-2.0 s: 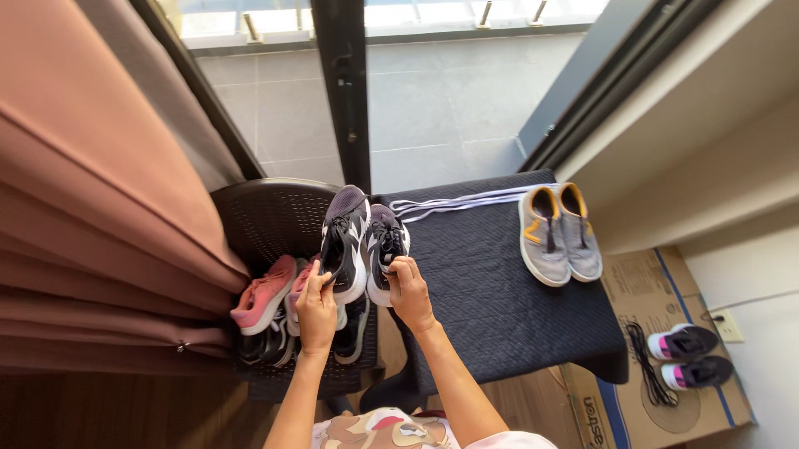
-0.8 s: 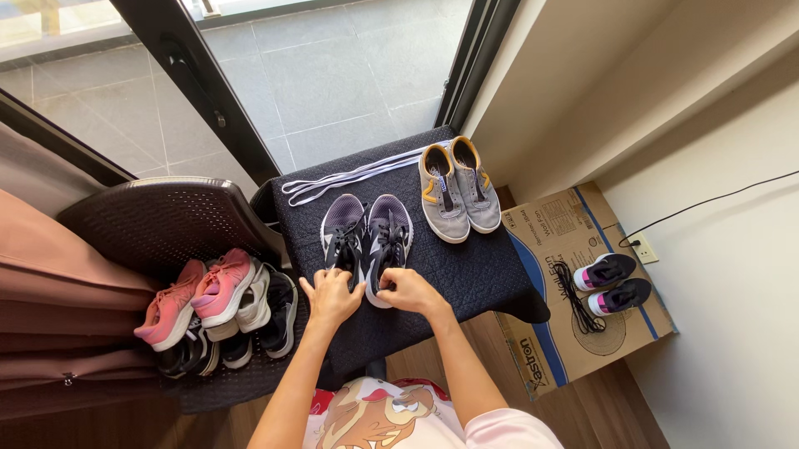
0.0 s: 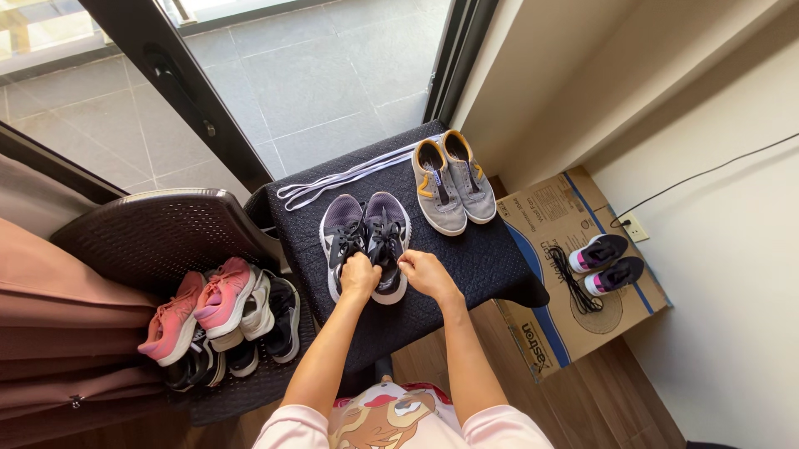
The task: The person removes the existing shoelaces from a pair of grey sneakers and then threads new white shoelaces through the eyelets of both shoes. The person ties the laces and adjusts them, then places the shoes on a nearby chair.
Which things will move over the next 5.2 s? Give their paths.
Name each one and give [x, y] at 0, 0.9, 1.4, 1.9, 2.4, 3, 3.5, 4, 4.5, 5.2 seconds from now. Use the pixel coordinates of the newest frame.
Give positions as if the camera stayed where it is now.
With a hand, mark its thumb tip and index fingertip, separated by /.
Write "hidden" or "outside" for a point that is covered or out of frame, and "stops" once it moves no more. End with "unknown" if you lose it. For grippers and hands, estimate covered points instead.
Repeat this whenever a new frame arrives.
dark purple sneaker with white sole: [343, 243] [404, 267] [410, 232] [417, 235] stops
dark purple sneaker with white sole: [386, 244] [361, 273] [380, 258] [374, 259] [377, 258] [361, 274] [359, 279] [368, 278] stops
black shoelace: [386, 234] [363, 272] [381, 257] [376, 259] [379, 258] [363, 273] [352, 275] [362, 271] stops
left hand: [376, 267]/[361, 263] [380, 239]/[378, 243] [386, 223]/[398, 220] [368, 248]/[346, 250] [371, 278]/[350, 266] [363, 285]/[354, 284] [332, 275]/[336, 274] [346, 271]/[340, 274] [321, 263]/[333, 258] [358, 275]/[341, 277]
right hand: [400, 263]/[401, 262] [417, 252]/[417, 251] [420, 253]/[420, 251] [401, 256]/[403, 254] [394, 294]/[401, 266] [386, 279]/[390, 270] [364, 277]/[360, 261] [370, 266]/[364, 254] [359, 275]/[358, 265] [366, 278]/[362, 269]

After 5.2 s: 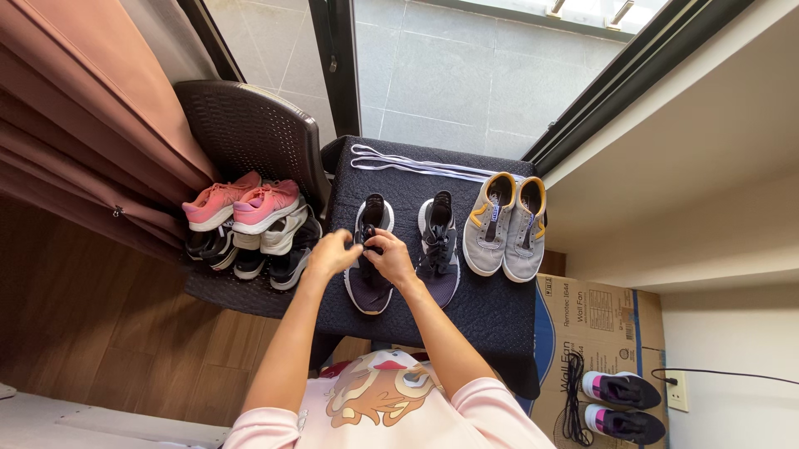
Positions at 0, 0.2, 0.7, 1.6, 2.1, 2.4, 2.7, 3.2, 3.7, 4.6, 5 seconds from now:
left hand: [360, 246]/[347, 239] [364, 236]/[357, 246] [361, 236]/[359, 245] [344, 230]/[344, 236] [351, 224]/[360, 233] [340, 224]/[341, 234] [341, 230]/[327, 221] [363, 246]/[355, 239] [350, 232]/[351, 228] [334, 223]/[308, 208] [356, 248]/[351, 248]
right hand: [365, 252]/[366, 243] [363, 248]/[365, 238] [363, 244]/[365, 235] [362, 252]/[371, 244] [375, 243]/[373, 240] [392, 234]/[388, 237] [427, 214]/[437, 198] [370, 244]/[366, 233] [373, 235]/[384, 241] [430, 197]/[437, 192] [435, 181]/[410, 195]

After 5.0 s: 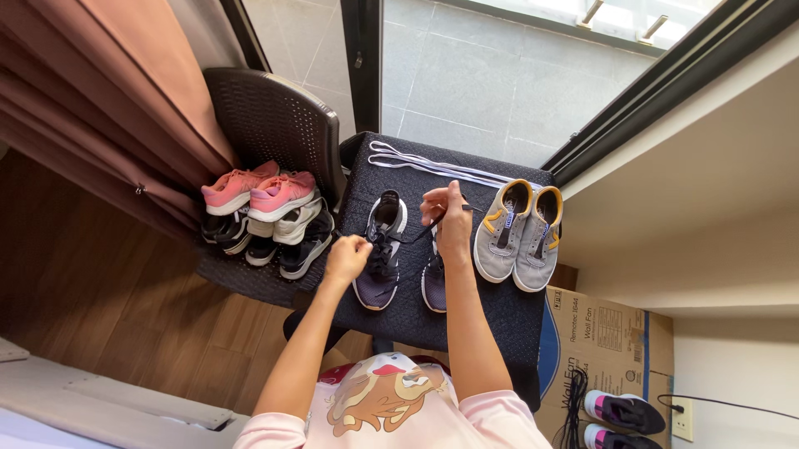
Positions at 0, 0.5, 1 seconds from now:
right hand: [454, 184]/[428, 196] [417, 213]/[413, 218] [410, 229]/[406, 225]

